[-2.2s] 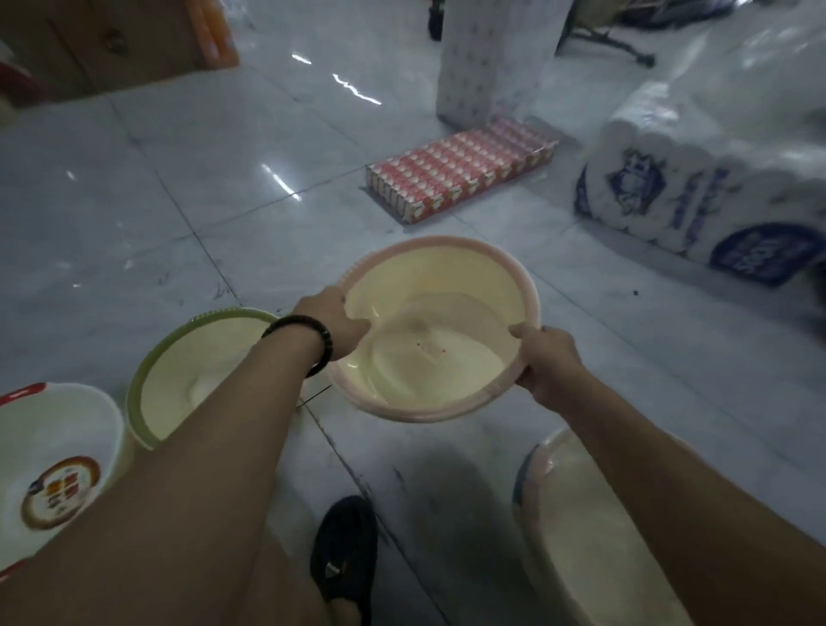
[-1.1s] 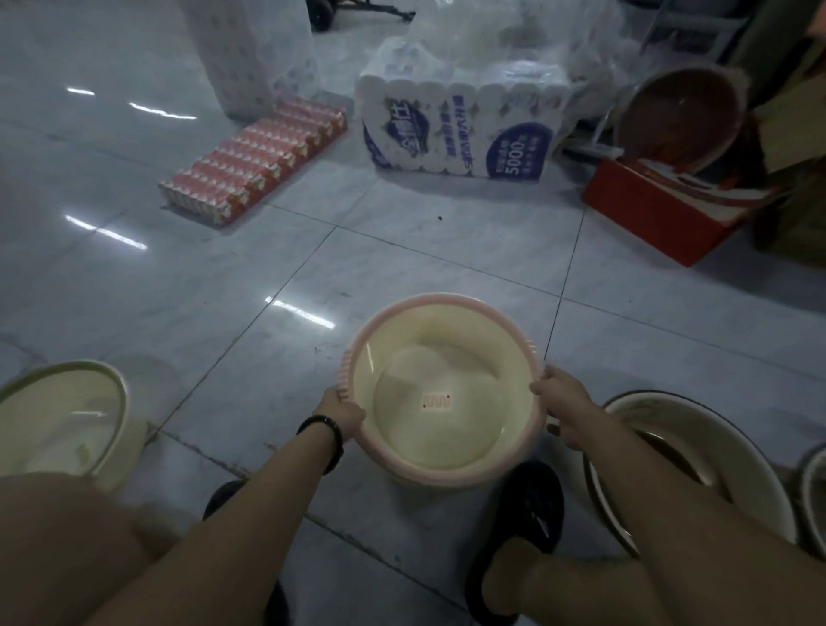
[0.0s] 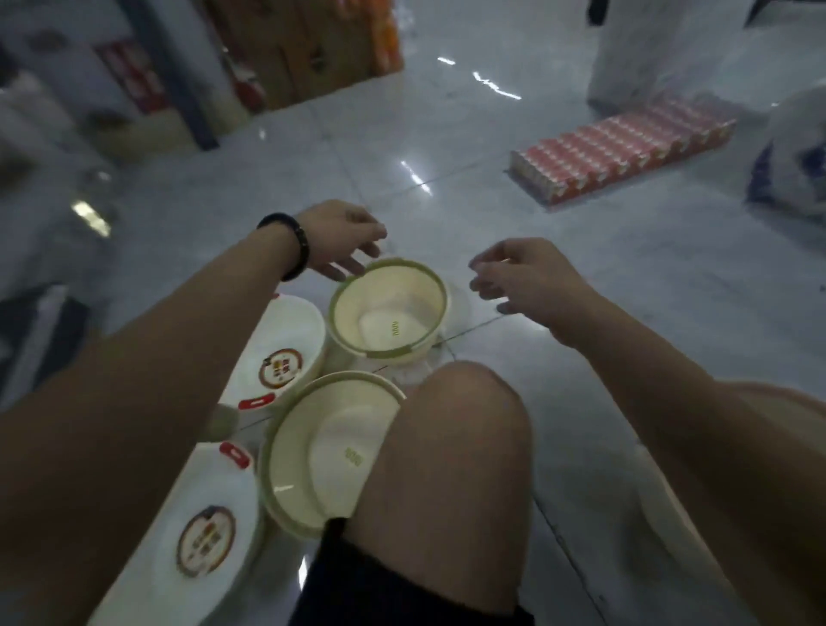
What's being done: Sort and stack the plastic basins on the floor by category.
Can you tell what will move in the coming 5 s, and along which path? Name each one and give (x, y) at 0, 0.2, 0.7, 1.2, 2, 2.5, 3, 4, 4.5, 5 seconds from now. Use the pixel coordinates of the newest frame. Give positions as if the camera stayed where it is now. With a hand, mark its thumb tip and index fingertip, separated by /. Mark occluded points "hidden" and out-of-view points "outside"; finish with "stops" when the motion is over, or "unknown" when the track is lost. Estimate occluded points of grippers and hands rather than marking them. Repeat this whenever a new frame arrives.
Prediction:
cream basin with green rim: (336, 452) (336, 452) (319, 445) (332, 434) (744, 247) outside (825, 500) (694, 383) stops
cream basin with green rim: (390, 310) (390, 310) (390, 310) (390, 310) (390, 310) (390, 310) (390, 310) (390, 310) (390, 310) (435, 293)
left hand: (383, 229)/(383, 239) (267, 336)/(270, 345) (277, 439)/(270, 439) (289, 411)/(280, 414) (594, 206)/(571, 193) (713, 392)/(700, 362) (696, 439)/(675, 408) (424, 274)/(415, 280) (398, 264)/(388, 265) (405, 281)/(380, 273)
right hand: (480, 271)/(474, 274) (304, 330)/(315, 342) (367, 444)/(384, 450) (405, 430)/(421, 438) outside outside outside (465, 351)/(462, 355) (393, 341)/(397, 345) (493, 297)/(492, 296)

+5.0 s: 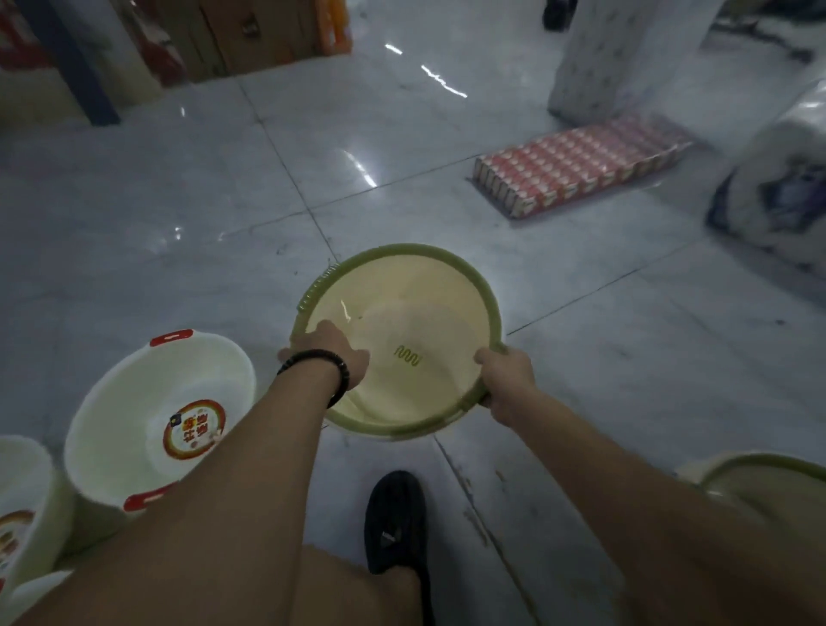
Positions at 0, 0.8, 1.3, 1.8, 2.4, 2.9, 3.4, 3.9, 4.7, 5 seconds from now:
cream basin with green rim: (398, 339) outside outside outside outside hidden hidden hidden hidden hidden
left hand: (366, 348)/(330, 332) (791, 507)/(778, 509) (742, 543)/(730, 527) (725, 571)/(703, 541) (554, 476)/(521, 405) outside outside outside outside outside
right hand: (478, 361)/(477, 358) outside outside outside (693, 544)/(669, 503) (150, 517)/(174, 485) outside/(98, 617) outside (258, 615)/(269, 605) (254, 507)/(266, 518)

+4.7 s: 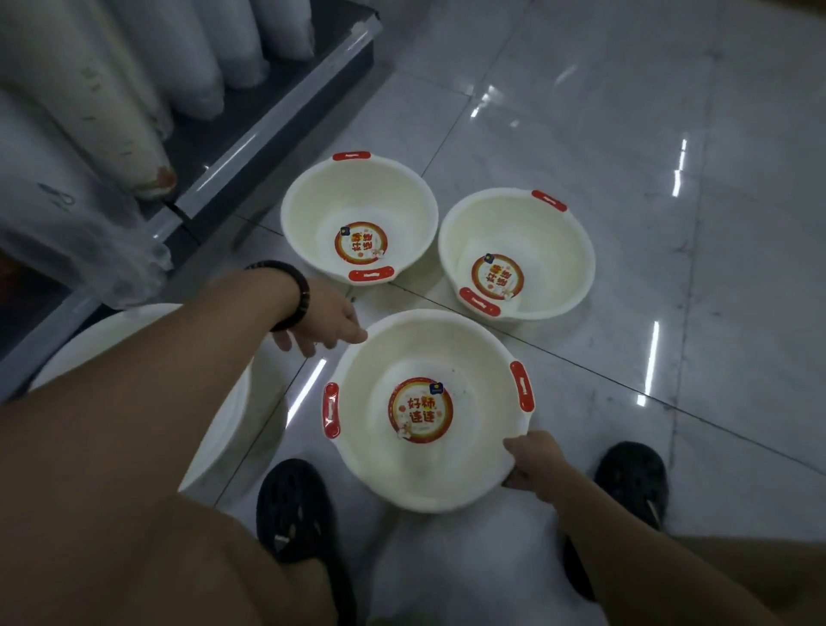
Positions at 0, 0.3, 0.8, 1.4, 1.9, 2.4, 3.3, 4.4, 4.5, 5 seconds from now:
white basin with red handles: (516, 254) (516, 254) (517, 248) (549, 243) (484, 327) (439, 404) (434, 411) stops
white basin with red handles: (359, 219) (359, 219) (359, 219) (359, 219) (359, 219) (359, 219) (359, 219) (358, 231) (355, 213) (446, 194)
left hand: (362, 337)/(352, 329) (423, 321)/(409, 316) (464, 301)/(449, 301) (477, 275)/(444, 289) (373, 386)/(363, 381) (357, 407)/(337, 388) (366, 379)/(349, 369) (327, 262)/(305, 278) (322, 241)/(295, 271) (311, 262)/(271, 226)
right hand: (506, 449)/(509, 450) (554, 384)/(554, 399) (539, 286)/(539, 301) (558, 316)/(559, 308) (599, 395)/(605, 397) (542, 422)/(556, 403) (501, 370)/(509, 365) (378, 256)/(380, 256) (374, 256)/(373, 259) (557, 262)/(564, 273)

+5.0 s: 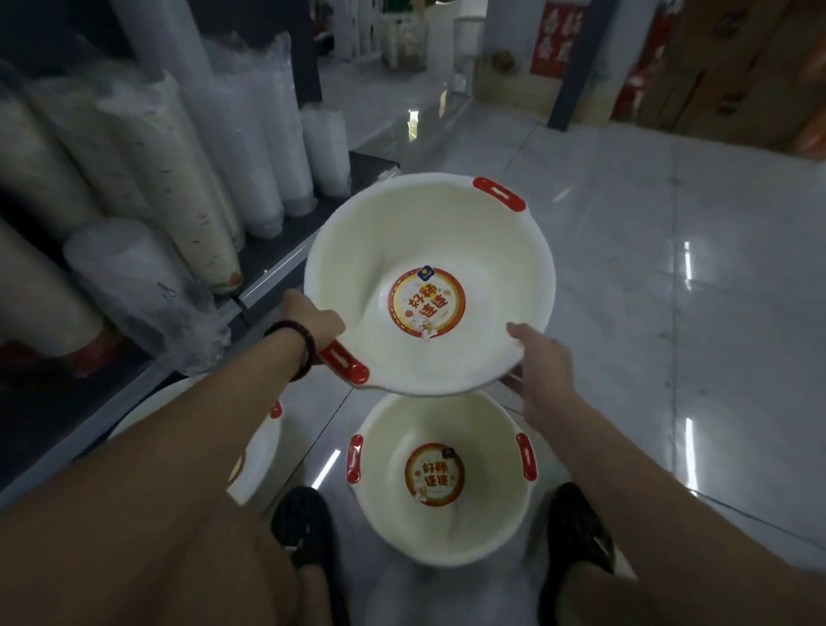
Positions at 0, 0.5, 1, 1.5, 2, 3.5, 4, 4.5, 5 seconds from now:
white basin with red handles: (430, 284) (461, 439) (447, 451) (440, 460) (445, 476) (445, 476) hidden hidden hidden
white basin with red handles: (200, 439) (200, 439) (200, 439) (200, 439) (200, 439) (391, 366) (452, 453) (443, 460) (452, 435)
left hand: (340, 327)/(315, 305) (359, 427)/(345, 384) (361, 458)/(349, 431) (364, 468)/(351, 441) (285, 413)/(275, 402) (290, 373)/(288, 352) (369, 448)/(365, 438) (360, 470)/(350, 449) (376, 439)/(374, 431)
right hand: (505, 327)/(517, 337) (556, 397)/(561, 398) (513, 438)/(529, 434) (504, 468)/(528, 454) (319, 436)/(319, 439) (478, 385)/(492, 370) (540, 453)/(546, 446) (523, 456)/(530, 452) (527, 434)/(533, 427)

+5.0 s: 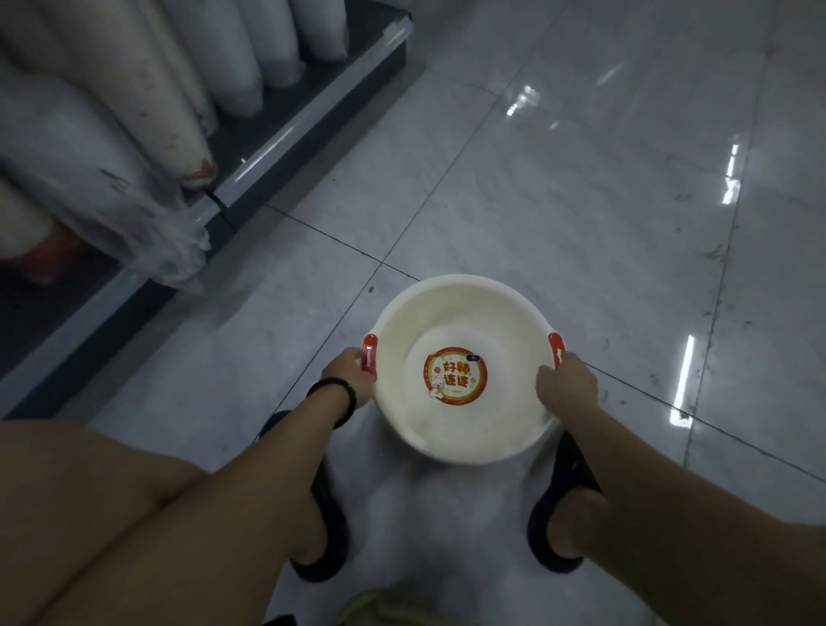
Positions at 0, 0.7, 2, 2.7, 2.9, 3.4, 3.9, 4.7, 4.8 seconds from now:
white basin with red handles: (462, 368) outside hidden hidden hidden hidden hidden hidden hidden
left hand: (375, 370)/(373, 359) outside unknown
right hand: (549, 371)/(556, 363) outside outside outside outside outside/(104, 575) outside outside outside

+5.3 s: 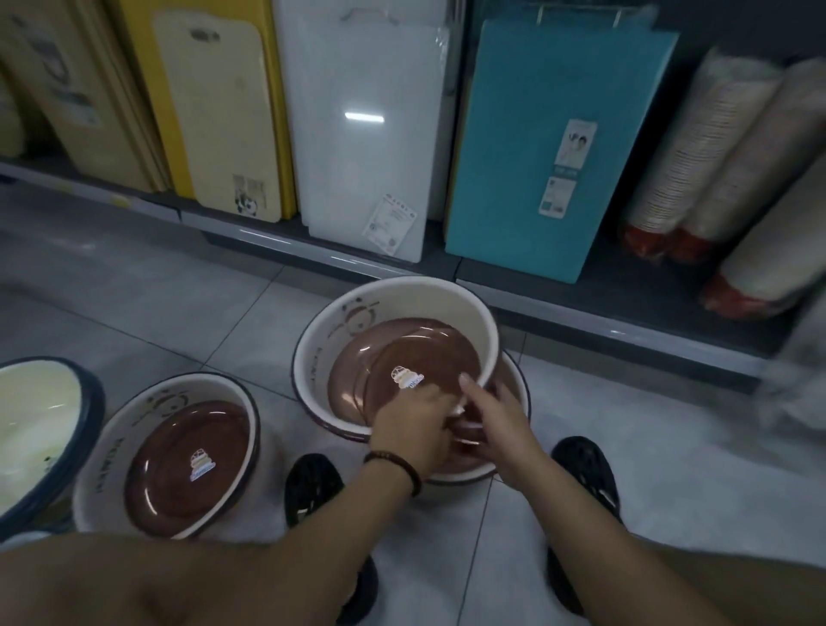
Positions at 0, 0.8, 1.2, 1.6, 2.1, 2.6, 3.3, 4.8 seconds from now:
brown and white panda basin: (395, 359) (442, 392) (447, 400) (448, 402) (455, 402) (455, 402) (455, 402) hidden
brown and white panda basin: (168, 458) (168, 458) (168, 458) (168, 458) (168, 458) (177, 458) (218, 392) (451, 401)
left hand: (439, 433)/(448, 412) (374, 417)/(368, 420) (382, 423)/(378, 421) (390, 431)/(380, 427) (203, 367)/(198, 365) (192, 546)/(181, 511) (238, 451)/(254, 413) (387, 400)/(371, 381)
right hand: (460, 380)/(461, 382) (511, 428)/(513, 415) (516, 433)/(522, 414) (515, 431)/(536, 424) (310, 414)/(312, 418) (241, 459)/(242, 467) (259, 403)/(269, 411) (529, 420)/(531, 410)

